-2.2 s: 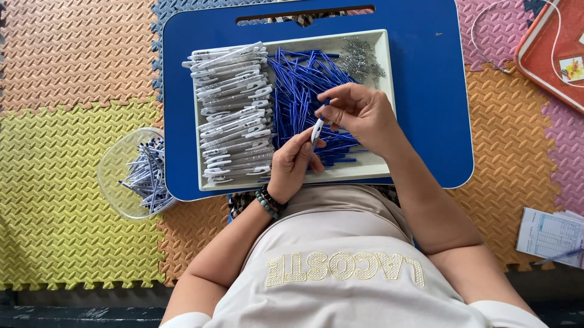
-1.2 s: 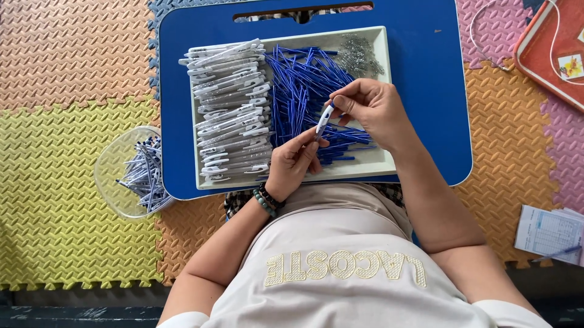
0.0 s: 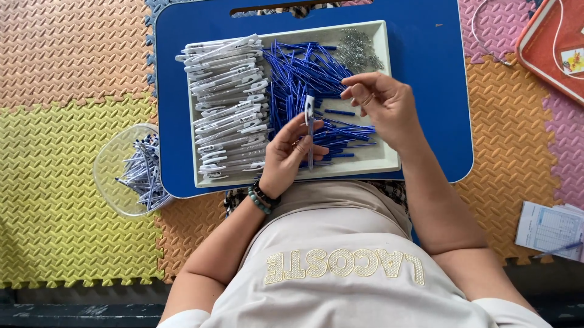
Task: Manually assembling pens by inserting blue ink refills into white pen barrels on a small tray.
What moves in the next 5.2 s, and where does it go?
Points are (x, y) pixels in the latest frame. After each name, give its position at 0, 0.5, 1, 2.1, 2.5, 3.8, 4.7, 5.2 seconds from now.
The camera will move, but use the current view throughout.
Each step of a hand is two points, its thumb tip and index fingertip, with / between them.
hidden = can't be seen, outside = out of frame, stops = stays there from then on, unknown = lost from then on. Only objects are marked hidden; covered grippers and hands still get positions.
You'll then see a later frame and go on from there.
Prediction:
white pen barrel: hidden hidden hidden hidden hidden (320, 129) (321, 140) (287, 139)
left hand: (306, 137)/(305, 111) (314, 138)/(316, 108) (298, 126)/(314, 115) (135, 130)/(123, 118) (221, 122)/(224, 110) (320, 141)/(321, 128) (323, 152)/(328, 134) (292, 147)/(295, 126)
right hand: (351, 86)/(346, 81) (343, 93)/(329, 86) (362, 83)/(346, 75) (362, 107)/(362, 105) (359, 108)/(360, 107) (358, 104)/(364, 105) (327, 124)/(329, 119) (321, 125)/(320, 123)

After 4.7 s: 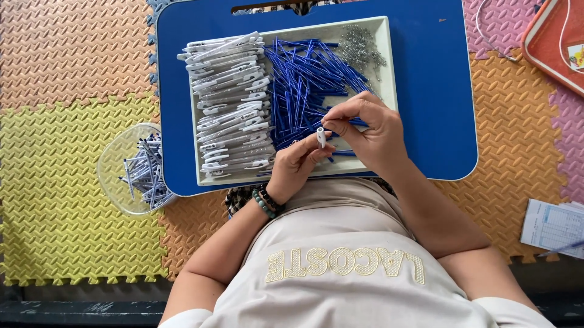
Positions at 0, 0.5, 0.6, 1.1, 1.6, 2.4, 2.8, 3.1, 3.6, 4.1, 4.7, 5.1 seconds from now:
white pen barrel: (321, 138) (287, 138) (254, 133) (240, 132) (269, 135) (308, 132) (314, 129) (320, 137) (321, 137) (306, 132) (315, 135) (317, 136)
blue ink refill: hidden hidden hidden hidden hidden hidden (358, 95) (348, 93) (320, 118) hidden hidden hidden
short blue pen plunger: hidden hidden hidden hidden hidden (344, 148) (344, 148) (344, 148) (344, 148) (347, 149) (336, 118) (335, 119)
left hand: (324, 151)/(328, 132) (291, 146)/(294, 125) (264, 140)/(259, 116) (248, 137)/(242, 111) (274, 141)/(272, 119) (311, 144)/(313, 123) (315, 144)/(315, 121) (319, 153)/(323, 134) (317, 151)/(320, 128) (307, 143)/(306, 116) (312, 151)/(315, 127) (313, 152)/(315, 128)
right hand: (326, 122)/(328, 118) (320, 124)/(319, 121) (300, 152)/(305, 154) (314, 138)/(319, 144) (303, 134)/(310, 137) (343, 140)/(347, 136) (355, 97)/(365, 73) (344, 99)/(377, 55) (324, 115)/(316, 100) (349, 156)/(353, 147) (349, 115)/(346, 111) (351, 114)/(349, 113)

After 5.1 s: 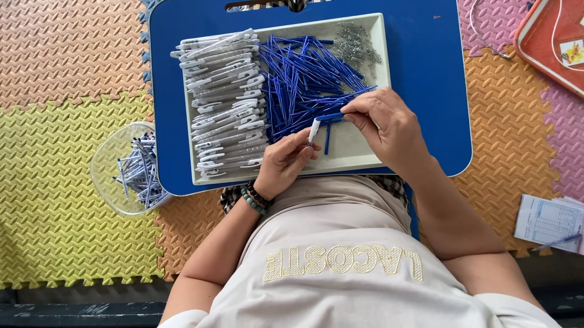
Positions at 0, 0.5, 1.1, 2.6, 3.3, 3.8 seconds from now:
white pen barrel: (313, 134) (314, 134) (312, 129) (310, 124) (286, 141) (105, 126)
short blue pen plunger: (330, 117) (325, 107) (324, 102) (318, 102) (179, 102) (92, 101)
left hand: (309, 150)/(310, 125) (308, 150)/(311, 125) (305, 148)/(309, 125) (305, 145)/(308, 124) (292, 153)/(290, 140) (119, 138)/(110, 130)
right hand: (347, 112)/(344, 110) (326, 98)/(330, 87) (327, 92)/(329, 81) (321, 98)/(320, 98) (370, 73)/(371, 72) (360, 80)/(366, 84)

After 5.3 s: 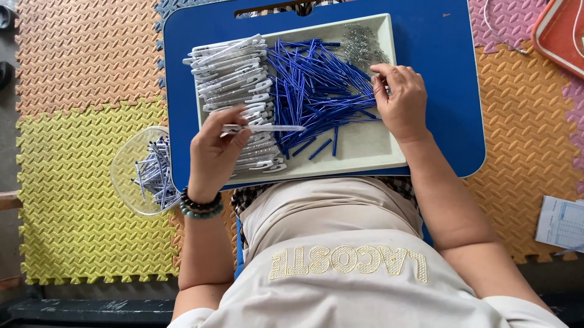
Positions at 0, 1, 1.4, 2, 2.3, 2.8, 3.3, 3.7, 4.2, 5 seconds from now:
white pen barrel: (263, 128) (319, 128) (322, 133) (321, 133) (320, 130) (318, 130) (323, 134) (326, 138) (326, 138) (310, 123)
blue ink refill: hidden hidden hidden hidden (356, 107) (362, 112) (373, 107) (352, 105) (339, 113) hidden
short blue pen plunger: hidden hidden hidden hidden hidden (336, 129) (336, 129) (336, 129) (336, 129) (348, 117)
left hand: (248, 128)/(246, 105) (321, 144)/(322, 124) (322, 147)/(322, 130) (322, 148)/(324, 130) (321, 146)/(323, 127) (320, 146)/(319, 124) (322, 152)/(324, 133) (322, 154)/(325, 136) (323, 154)/(325, 135) (310, 144)/(305, 117)
right hand: (373, 76)/(371, 69) (353, 83)/(354, 80) (326, 119)/(329, 111) (353, 114)/(355, 110) (374, 115)/(378, 111) (379, 122)/(383, 120) (408, 82)/(419, 68) (373, 83)/(381, 75) (350, 93)/(352, 84) (348, 124)/(348, 121)

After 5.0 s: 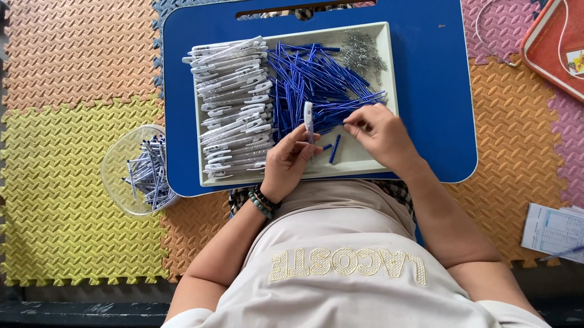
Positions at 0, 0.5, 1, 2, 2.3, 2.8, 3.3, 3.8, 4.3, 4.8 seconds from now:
white pen barrel: (309, 127) (314, 128) (321, 130) stops
short blue pen plunger: (347, 122) (341, 123) (341, 97) (338, 101) (337, 101) (335, 96) (332, 100) (330, 105) hidden hidden
left hand: (309, 147)/(305, 121) (313, 148)/(310, 123) (317, 151)/(317, 126) (316, 153)/(319, 132) stops
right hand: (347, 129)/(347, 126) (342, 126)/(335, 108) (338, 105)/(342, 76) (340, 95)/(340, 84) (340, 93)/(340, 85) (339, 84)/(334, 80) (336, 92)/(327, 91) (333, 102)/(326, 101) (330, 101)/(331, 108) (333, 102)/(334, 111)

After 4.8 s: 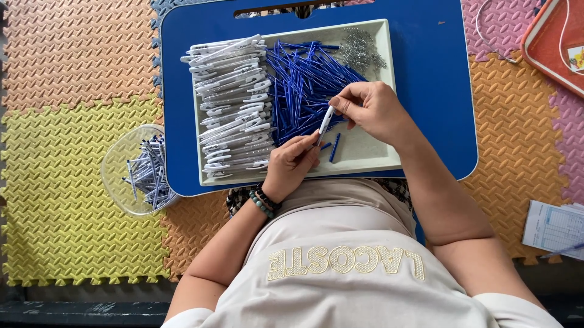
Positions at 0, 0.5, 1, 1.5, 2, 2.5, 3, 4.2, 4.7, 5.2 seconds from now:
white pen barrel: (324, 126) (323, 127) (323, 128) (321, 124) (311, 129) (275, 133) (114, 148) hidden hidden hidden
white pen barrel: hidden hidden hidden hidden hidden hidden hidden (234, 128) (295, 138) (315, 133)
blue ink refill: hidden hidden hidden hidden hidden hidden hidden (361, 115) (365, 86) (369, 61)
left hand: (316, 149)/(318, 131) (316, 151)/(318, 133) (316, 152)/(318, 134) (314, 148)/(316, 131) (310, 141)/(313, 116) (271, 130)/(277, 120) (118, 151)/(111, 146) (232, 132)/(231, 126) (302, 147)/(304, 132) (321, 154)/(324, 137)
right hand: (332, 100)/(333, 109) (332, 102)/(331, 105) (333, 104)/(333, 111) (331, 98)/(333, 103) (355, 88)/(350, 87) (376, 91)/(372, 91) (352, 118)/(353, 114) (372, 122)/(367, 117) (367, 121)/(367, 110) (380, 78)/(386, 75)

